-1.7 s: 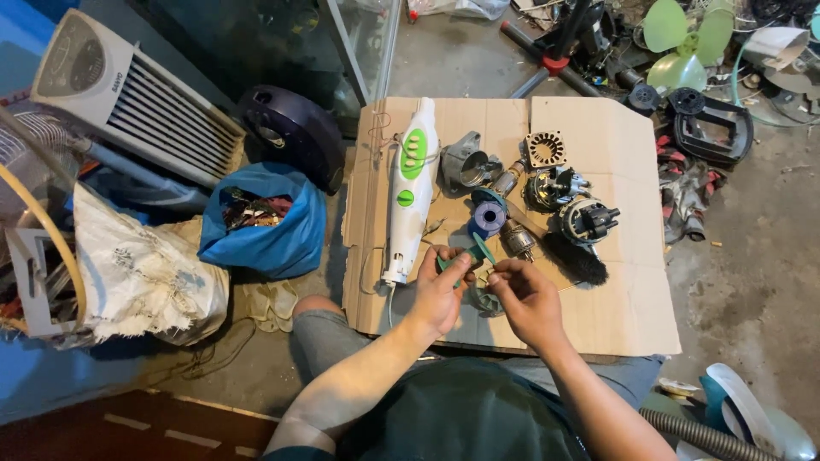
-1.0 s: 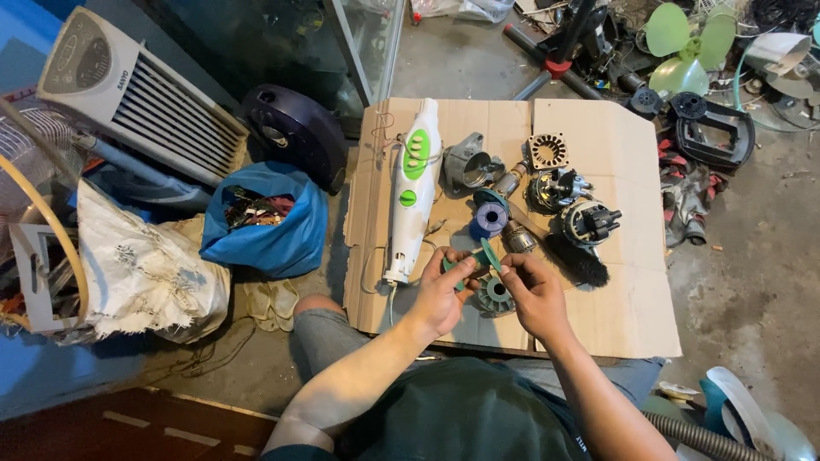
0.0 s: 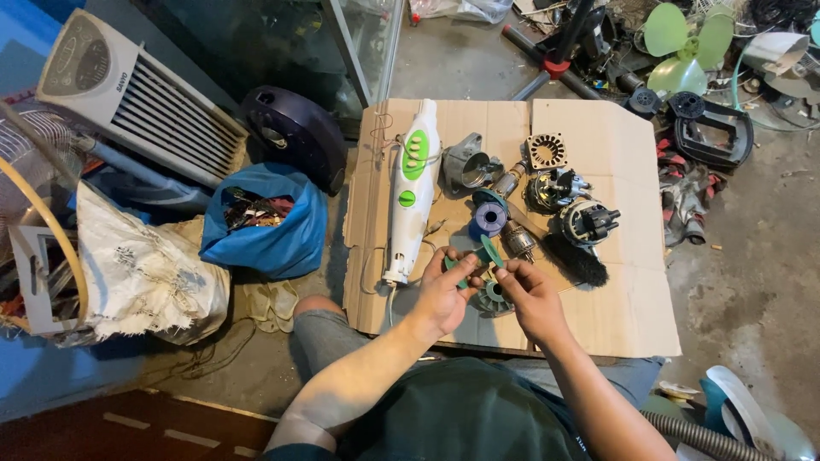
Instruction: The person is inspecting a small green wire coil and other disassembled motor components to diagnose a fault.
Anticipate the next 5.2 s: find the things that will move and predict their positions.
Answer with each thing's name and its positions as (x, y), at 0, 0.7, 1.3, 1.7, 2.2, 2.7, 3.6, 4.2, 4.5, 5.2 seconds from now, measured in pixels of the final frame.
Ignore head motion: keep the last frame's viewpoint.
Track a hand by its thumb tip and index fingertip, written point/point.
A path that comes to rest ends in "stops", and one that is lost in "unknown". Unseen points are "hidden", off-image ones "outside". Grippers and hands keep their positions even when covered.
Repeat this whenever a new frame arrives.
left hand: (475, 255)/(453, 256) (471, 253)/(451, 257) (471, 253)/(451, 257) (475, 253)/(453, 257) (476, 257)/(454, 259) (476, 259)/(455, 262) (478, 264)/(452, 266) (483, 270)/(456, 274) (484, 271)/(460, 273) (475, 257)/(452, 260)
right hand: (499, 271)/(495, 270) (486, 277)/(489, 272) (489, 275)/(489, 274) (485, 275)/(489, 272) (485, 271)/(491, 279) (488, 276)/(488, 278) stops

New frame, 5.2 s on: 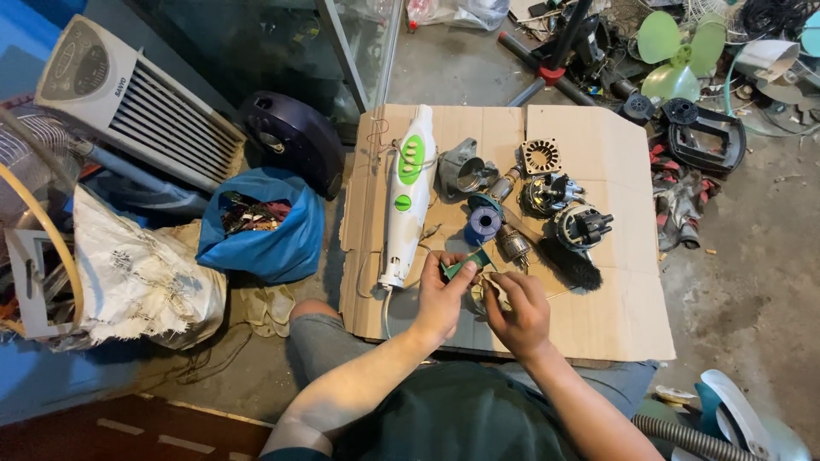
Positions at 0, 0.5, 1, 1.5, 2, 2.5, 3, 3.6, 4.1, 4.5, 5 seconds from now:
left hand: (471, 261)/(448, 265) (472, 261)/(450, 264) (478, 268)/(452, 270) (486, 274)/(459, 276) (473, 263)/(451, 266) (474, 264)/(452, 266) (476, 267)/(455, 265) (477, 266)/(457, 265) (481, 268)/(456, 267) (481, 269)/(461, 265) (464, 259)/(454, 263)
right hand: (487, 282)/(489, 273) (488, 282)/(490, 279) (490, 283)/(486, 290) (492, 283)/(487, 286) (490, 284)/(495, 278) (490, 285)/(489, 282) (489, 286)/(489, 285) (492, 284)/(491, 287) (493, 283)/(490, 281) (503, 281)/(505, 281) (505, 284)/(509, 276)

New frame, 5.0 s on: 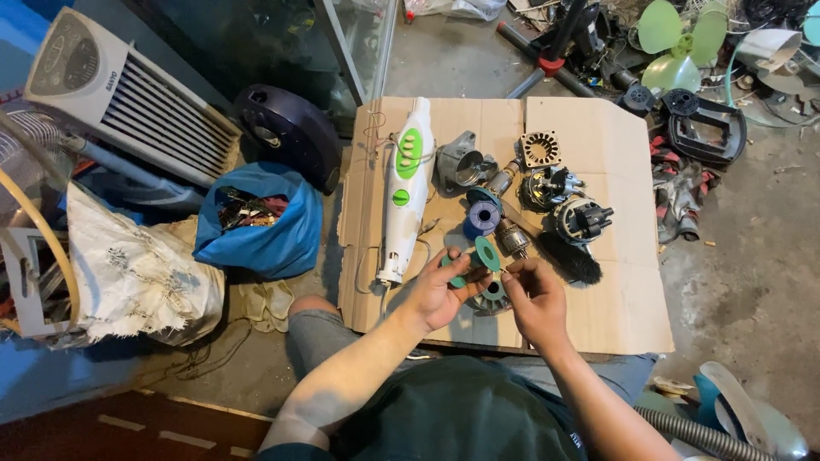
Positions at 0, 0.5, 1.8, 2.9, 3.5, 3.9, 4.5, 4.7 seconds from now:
right hand: (504, 279)/(508, 271) (499, 280)/(498, 277) (496, 280)/(495, 274) (493, 283)/(494, 282) (488, 288)/(491, 283) (483, 295)/(485, 292) (484, 285)/(490, 276) (499, 276)/(495, 278)

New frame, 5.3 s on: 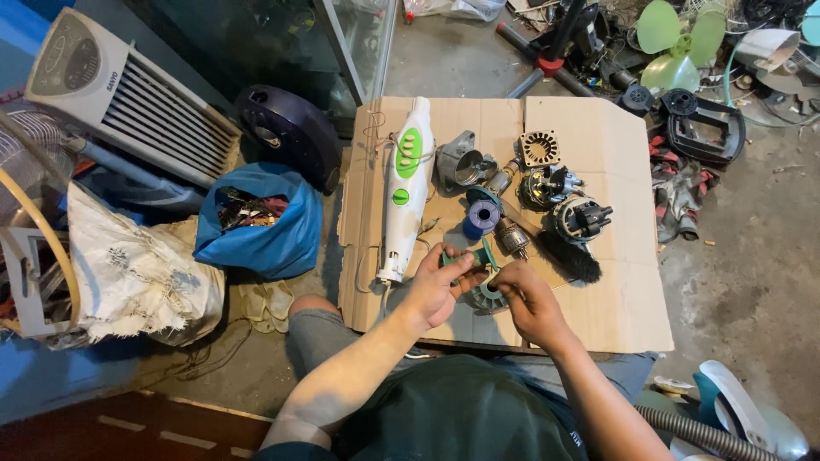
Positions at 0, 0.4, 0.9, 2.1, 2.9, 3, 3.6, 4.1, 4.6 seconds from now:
small green wire spool: (468, 259) (467, 261) (457, 255) (466, 257) (470, 266) (470, 266) (483, 304) (461, 258) (464, 278)
left hand: (467, 254)/(450, 256) (474, 263)/(450, 258) (463, 254)/(443, 250) (473, 260)/(448, 257) (479, 268)/(454, 265) (478, 269)/(454, 265) (482, 318)/(467, 295) (454, 270)/(452, 245) (457, 295)/(455, 262)
right hand: (499, 285)/(492, 286) (484, 299)/(492, 297) (480, 306)/(492, 310) (486, 270)/(483, 271) (485, 274)/(484, 277) (483, 274)/(483, 277) (504, 285)/(498, 279) (507, 297)/(501, 290) (499, 288)/(493, 283)

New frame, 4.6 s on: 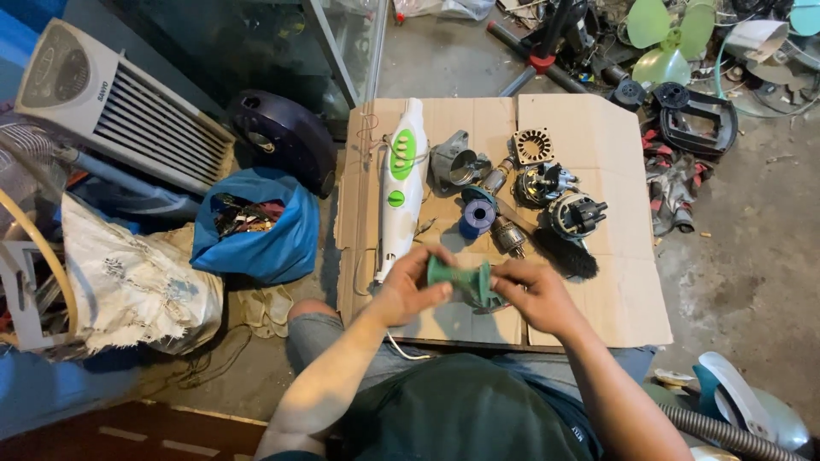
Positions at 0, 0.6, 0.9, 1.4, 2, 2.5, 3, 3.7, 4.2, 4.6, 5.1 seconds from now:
small green wire spool: (459, 278) (462, 303) (471, 307) (463, 298) (464, 307) (465, 300) (472, 300) (475, 294) (475, 293) (474, 304) (471, 298)
left hand: (452, 295)/(449, 262) (473, 307)/(465, 289) (481, 292)/(483, 288) (473, 273)/(475, 267) (478, 292)/(484, 291) (477, 284)/(483, 281) (491, 291)/(489, 273) (479, 270)/(482, 274) (482, 271)/(481, 274) (477, 270)/(481, 282) (473, 270)/(476, 256)
right hand: (494, 287)/(487, 282) (498, 290)/(489, 289) (489, 287)/(486, 280) (500, 283)/(500, 269) (499, 276)/(497, 260) (499, 282)/(495, 268) (491, 272)/(494, 270) (506, 265)/(499, 260) (495, 277)/(493, 285) (502, 264)/(495, 262) (505, 265)/(503, 263)

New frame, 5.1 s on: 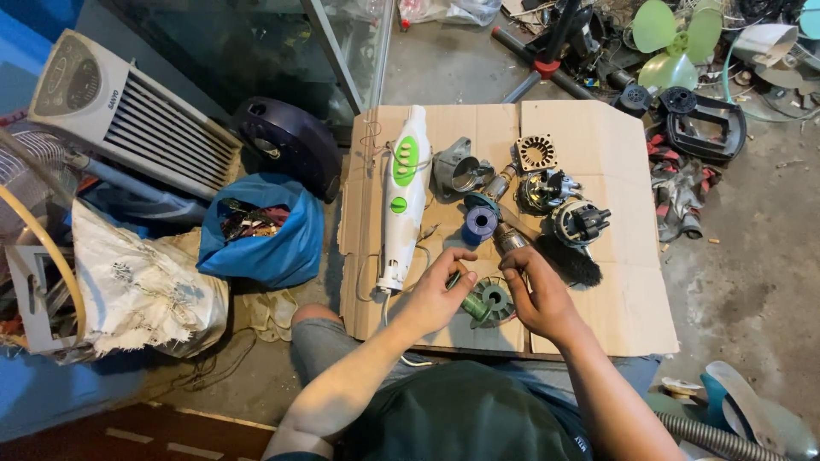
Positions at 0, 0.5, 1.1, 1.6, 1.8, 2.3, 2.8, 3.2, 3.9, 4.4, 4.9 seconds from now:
small green wire spool: (471, 303) (471, 306) (475, 300) (479, 305) (477, 302) (468, 307) (450, 254) (478, 295) (455, 247) (458, 249) (459, 259)
left hand: (474, 276)/(477, 261) (479, 279)/(483, 277) (481, 277)/(485, 280) (487, 278)/(490, 284) (482, 276)/(482, 283) (477, 285)/(476, 291) (447, 265)/(438, 244) (463, 305)/(472, 269) (451, 259)/(440, 226) (453, 264)/(445, 231) (458, 271)/(454, 239)
right hand: (505, 271)/(503, 268) (510, 268)/(503, 270) (502, 274)/(495, 276) (497, 281)/(495, 286) (498, 278)/(493, 274) (526, 254)/(518, 255) (498, 303)/(496, 300) (508, 261)/(507, 256) (500, 289)/(502, 288) (504, 301)/(502, 295) (500, 293)/(499, 290)

